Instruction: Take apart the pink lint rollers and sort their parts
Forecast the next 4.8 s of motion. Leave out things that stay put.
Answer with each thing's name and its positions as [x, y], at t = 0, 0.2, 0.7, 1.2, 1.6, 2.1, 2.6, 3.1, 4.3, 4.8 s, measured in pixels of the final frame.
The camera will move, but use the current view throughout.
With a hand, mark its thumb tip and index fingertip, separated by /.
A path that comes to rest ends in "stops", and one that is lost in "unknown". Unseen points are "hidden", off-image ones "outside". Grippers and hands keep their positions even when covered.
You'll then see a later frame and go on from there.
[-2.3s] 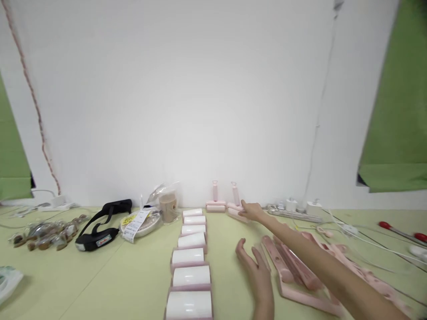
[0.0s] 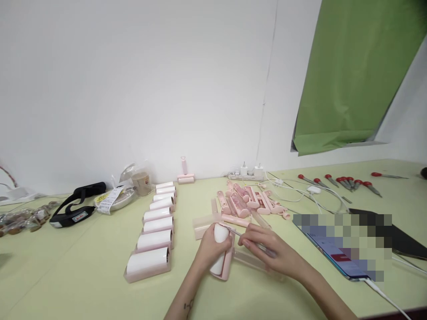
white lint roll: [220, 247] [220, 245] [226, 218] [201, 229] [200, 230] [208, 209] [199, 203] [213, 222] [131, 220] [127, 218]
translucent pink roller cover: [204, 227] [204, 227] [204, 227] [204, 227] [204, 227] [204, 227] [204, 227] [216, 228] [129, 222] [128, 224]
pink roller frame: [228, 262] [229, 260] [243, 238] [243, 239] stops
clear roller handle with pink loop: [254, 262] [251, 261] [261, 257] [273, 252] stops
white lint roll: [186, 180] [186, 180] [186, 180] [186, 180] [186, 180] [186, 180] [186, 180] [186, 180] [186, 180] [193, 195]
translucent pink roller cover: [186, 181] [186, 181] [186, 181] [186, 181] [186, 181] [186, 181] [186, 181] [186, 181] [186, 181] [192, 198]
pink roller frame: [186, 176] [186, 176] [186, 176] [186, 176] [186, 176] [186, 176] [186, 176] [186, 176] [186, 176] [193, 191]
clear roller handle with pink loop: [184, 165] [184, 165] [184, 165] [184, 165] [184, 165] [184, 165] [184, 165] [184, 165] [184, 165] [186, 178]
thin gray screwdriver: [252, 243] [257, 251] [263, 245] [235, 242] [233, 243] [234, 199] [239, 196] [244, 193] hidden hidden
left hand: [230, 235]/[228, 229] [232, 234]/[228, 231] [236, 213]/[228, 208] [205, 231]/[203, 221] [202, 233]/[202, 221] [213, 212]/[207, 192] [201, 193]/[194, 188] [223, 226]/[220, 214] [131, 225]/[137, 209] [171, 212]/[164, 193]
right hand: [246, 242]/[241, 249] [250, 249]/[243, 253] [256, 235]/[249, 234] [228, 243]/[221, 247] [226, 243]/[218, 246] [225, 187]/[219, 198] [205, 226]/[202, 202] [245, 182]/[239, 182] [189, 178]/[190, 175] [198, 195]/[199, 188]

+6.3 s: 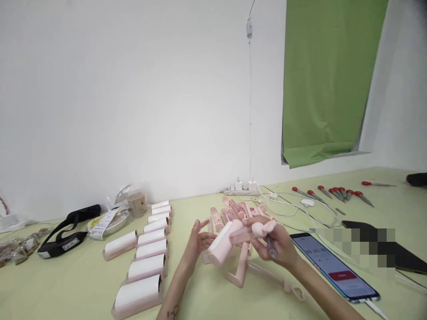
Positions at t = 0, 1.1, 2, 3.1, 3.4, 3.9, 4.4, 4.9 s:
white lint roll: [220, 249] [215, 259] [207, 217] [205, 240] [208, 237] [219, 220] [213, 218] [208, 211]
pink roller frame: [222, 238] [220, 263] [229, 230] stops
thin gray screwdriver: [271, 247] [254, 260] [240, 227] [242, 240] [247, 227] [226, 208] [210, 207] [232, 207]
left hand: [199, 220]/[210, 223] [226, 256]/[223, 239] [214, 206]/[210, 209] [210, 243]/[206, 235] [213, 242]/[209, 232] [227, 222]/[223, 211] [221, 218]/[217, 212] [213, 207]/[204, 204]
right hand: [253, 238]/[247, 227] [238, 251]/[233, 260] [234, 217]/[228, 216] [228, 233]/[228, 247] [235, 220]/[233, 231] [216, 204]/[214, 204] [218, 210]/[213, 193] [213, 235]/[209, 217]

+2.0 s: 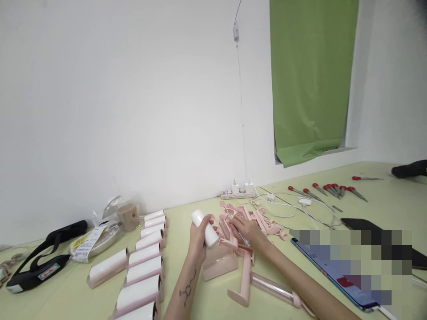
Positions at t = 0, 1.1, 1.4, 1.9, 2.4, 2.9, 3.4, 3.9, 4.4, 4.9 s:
white lint roll: [205, 228] [204, 253] [208, 250] [218, 230] [211, 229] [205, 222] [226, 255] [120, 265] [98, 290] [98, 290]
translucent pink roller cover: [220, 265] [220, 265] [220, 265] [220, 265] [220, 265] [220, 265] [226, 270] [121, 278] [94, 300] [94, 300]
thin gray screwdriver: [241, 235] [245, 251] [249, 236] [225, 216] [208, 217] [231, 215] [253, 213] [253, 226] hidden hidden
left hand: [211, 214]/[207, 218] [210, 256]/[205, 247] [213, 255]/[208, 243] [227, 231]/[222, 219] [221, 227]/[216, 221] [211, 217]/[201, 213] [235, 270]/[225, 245] [131, 274]/[127, 251] [132, 263]/[125, 248] [225, 229]/[226, 230]
right hand: [234, 224]/[227, 223] [229, 245]/[230, 260] [236, 229]/[234, 241] [214, 212]/[212, 211] [216, 219]/[210, 201] [212, 248]/[207, 227] [261, 198]/[256, 193] [256, 206]/[249, 205] [248, 255]/[245, 240] [241, 262]/[232, 258]

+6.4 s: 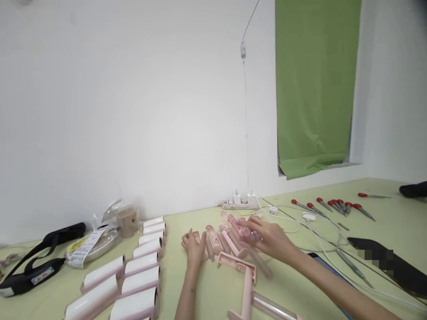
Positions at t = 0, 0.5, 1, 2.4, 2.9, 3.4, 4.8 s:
pink roller frame: [247, 293] [247, 293] [247, 293] [248, 296] [236, 289] [216, 275] [200, 297]
clear roller handle with pink loop: [276, 308] [276, 308] [276, 308] [276, 308] [267, 294] [290, 316] [230, 307]
clear roller handle with pink loop: [239, 227] [209, 265] [224, 272] hidden hidden hidden hidden
thin gray screwdriver: [272, 226] [251, 244] [236, 246] hidden hidden [272, 288] [235, 251]
left hand: [204, 232]/[200, 230] [211, 244]/[218, 241] [234, 258]/[236, 272] [248, 271]/[239, 270] [241, 277]/[233, 267] [226, 261]/[229, 266] [240, 275]/[244, 280]
right hand: [245, 235]/[238, 226] [233, 247]/[245, 259] [226, 239]/[225, 247] [230, 202]/[231, 202] [237, 221]/[242, 229] [259, 293]/[260, 299] [227, 247]/[232, 260]

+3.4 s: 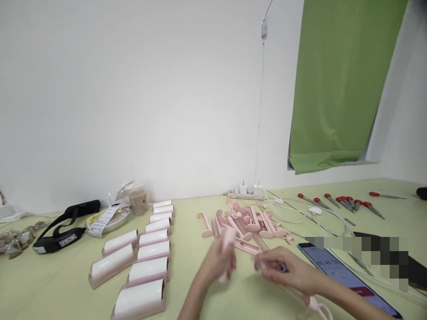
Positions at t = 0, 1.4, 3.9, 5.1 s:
pink roller frame: [227, 249] [232, 235] stops
clear roller handle with pink loop: [294, 289] [237, 278] [217, 245] hidden
thin gray screwdriver: [277, 266] [242, 232] hidden hidden
left hand: [233, 240]/[236, 246] [248, 252]/[250, 258] unknown
right hand: [264, 269]/[264, 274] [236, 229]/[240, 240] [289, 247]/[284, 245] [203, 240]/[202, 232]

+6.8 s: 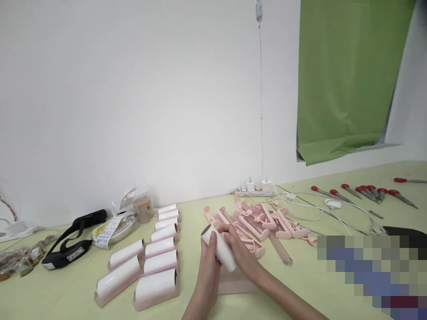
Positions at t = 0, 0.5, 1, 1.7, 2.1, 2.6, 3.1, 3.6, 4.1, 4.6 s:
pink roller frame: [211, 217] [211, 217] [211, 217] [211, 217] [211, 217] [211, 217] [211, 217] [210, 216] [221, 228] [229, 244]
white lint roll: [220, 248] [225, 257] [227, 260] [205, 250] [209, 248] [219, 261] [214, 270] [198, 259] [213, 247] [218, 253]
round pink end cap: hidden [233, 248] [231, 239] [202, 240] [190, 245] [216, 268] [214, 296] [188, 241] [200, 231] [205, 234]
round pink end cap: hidden hidden hidden [235, 239] [229, 250] [225, 243] [209, 242] [208, 279] [224, 265] [230, 273]
left hand: [212, 231]/[215, 226] [231, 264]/[220, 241] [232, 265]/[223, 238] [213, 250]/[206, 236] [205, 248]/[190, 242] [219, 266]/[220, 263] [203, 235]/[207, 229] [189, 235]/[191, 234] [201, 226]/[201, 224] [208, 232]/[209, 229]
right hand: [224, 233]/[218, 234] [228, 232]/[229, 242] [227, 233]/[233, 241] [233, 228]/[230, 229] [229, 235]/[220, 230] [223, 262]/[216, 235] [226, 291]/[203, 230] [199, 211]/[201, 207] [219, 229]/[212, 228] [228, 235]/[218, 234]

